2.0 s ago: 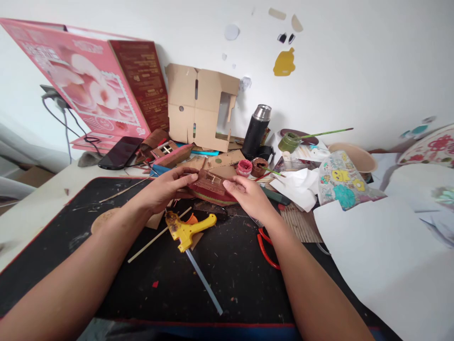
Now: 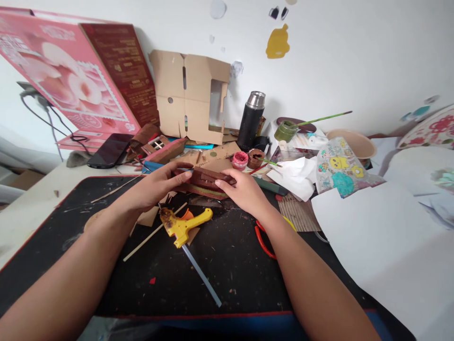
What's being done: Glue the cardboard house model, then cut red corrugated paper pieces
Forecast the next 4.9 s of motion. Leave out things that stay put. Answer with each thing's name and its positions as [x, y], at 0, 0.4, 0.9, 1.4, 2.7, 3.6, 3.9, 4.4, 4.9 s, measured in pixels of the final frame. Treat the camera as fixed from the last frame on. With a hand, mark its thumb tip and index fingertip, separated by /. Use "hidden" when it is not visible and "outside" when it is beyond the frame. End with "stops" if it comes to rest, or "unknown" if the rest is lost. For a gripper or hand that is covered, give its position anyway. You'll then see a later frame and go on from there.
left hand: [195, 173]/[199, 169] [194, 166]/[196, 162] [197, 170]/[196, 170] [197, 174]/[197, 173] [197, 177]/[196, 176] [197, 177]/[197, 175] [198, 179]/[197, 177] [183, 178]/[183, 172] [196, 191]/[195, 192]
right hand: [216, 181]/[216, 175] [214, 182]/[216, 175] [212, 184]/[214, 176] [213, 179]/[214, 178] [219, 177]/[223, 183] [211, 195]/[216, 198] [212, 195]/[217, 200] [214, 190]/[216, 195] [211, 193]/[216, 198]

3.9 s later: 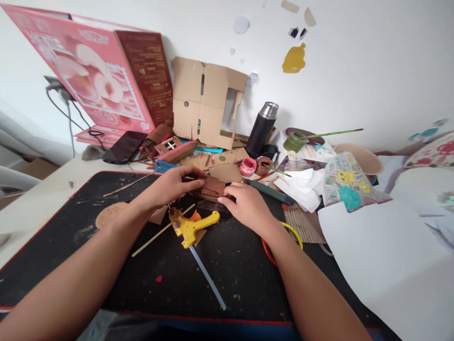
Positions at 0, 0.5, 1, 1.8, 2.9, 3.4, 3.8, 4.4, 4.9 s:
left hand: [209, 182]/[207, 180] [197, 180]/[195, 174] [206, 194]/[204, 194] [204, 186]/[198, 192] [205, 186]/[199, 190] [208, 188]/[203, 192] [207, 187]/[205, 188] [205, 188]/[203, 188] [204, 190]/[205, 191]
right hand: [220, 199]/[225, 203] [222, 193]/[224, 199] [220, 196]/[224, 202] [232, 184]/[231, 187] [233, 181]/[231, 185] [223, 189]/[225, 189] [221, 191]/[222, 194] [220, 192]/[223, 194] [218, 196]/[223, 197]

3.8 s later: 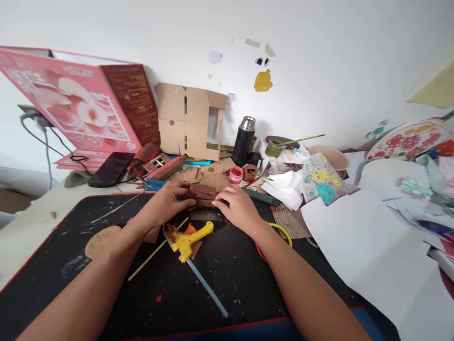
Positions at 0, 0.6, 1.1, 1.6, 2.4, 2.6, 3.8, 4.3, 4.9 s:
left hand: [199, 199]/[197, 201] [197, 200]/[195, 200] [196, 203]/[198, 203] [198, 205]/[204, 204] [199, 205]/[207, 203] [198, 204]/[207, 203] [197, 206]/[206, 205] [199, 204]/[207, 205] [198, 198]/[192, 207]

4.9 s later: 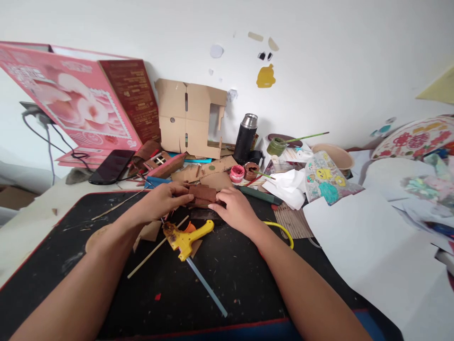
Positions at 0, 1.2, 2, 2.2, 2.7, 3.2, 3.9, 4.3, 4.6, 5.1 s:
left hand: [197, 196]/[192, 205] [196, 197]/[190, 205] [197, 196]/[192, 204] [196, 197]/[191, 205] [197, 197]/[191, 205] [197, 196]/[191, 206] [197, 186]/[196, 195] stops
right hand: [209, 206]/[218, 209] [208, 207]/[217, 210] [211, 203]/[213, 206] [214, 198]/[212, 204] stops

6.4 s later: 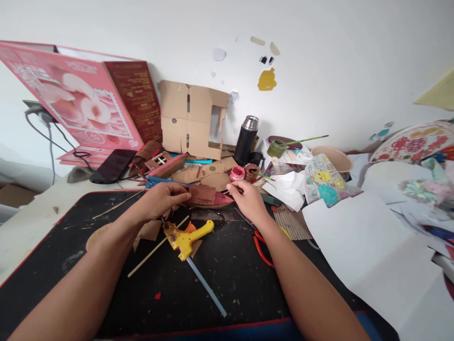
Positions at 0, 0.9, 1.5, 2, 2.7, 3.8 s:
red-brown cardboard houseboat model: [204, 197] [203, 193] [202, 193] [201, 189] [204, 178] [200, 171]
left hand: [194, 194]/[188, 202] [184, 178]/[183, 179] [190, 187]/[185, 194] [185, 187]/[186, 183] [187, 187]/[191, 179] [182, 180]/[187, 167]
right hand: [228, 186]/[226, 190] [229, 191]/[226, 194] [228, 188]/[225, 191] [233, 176]/[229, 182] [230, 176]/[227, 188] [224, 179]/[219, 188]

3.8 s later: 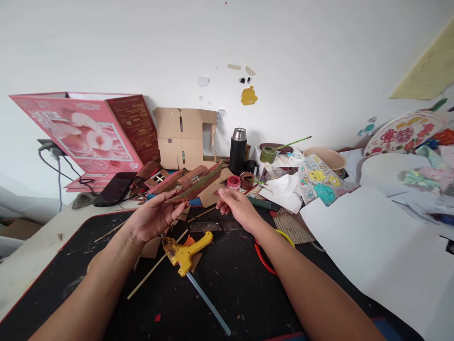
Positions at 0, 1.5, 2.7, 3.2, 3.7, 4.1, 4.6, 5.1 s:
red-brown cardboard houseboat model: [195, 184] [202, 191] [182, 178] [188, 183] [190, 190] [195, 193] [209, 193] [210, 197]
left hand: [178, 193]/[183, 181] [190, 201]/[192, 193] [184, 196]/[183, 184] [202, 200]/[192, 183] [173, 200]/[183, 181] [172, 194]/[177, 184] [193, 211]/[193, 191] [200, 214]/[197, 193]
right hand: [217, 188]/[215, 198] [225, 181]/[224, 199] [220, 185]/[214, 196] [202, 204]/[204, 209] [211, 197]/[216, 209] [218, 190]/[225, 204] [230, 179]/[230, 193] [228, 181]/[231, 195]

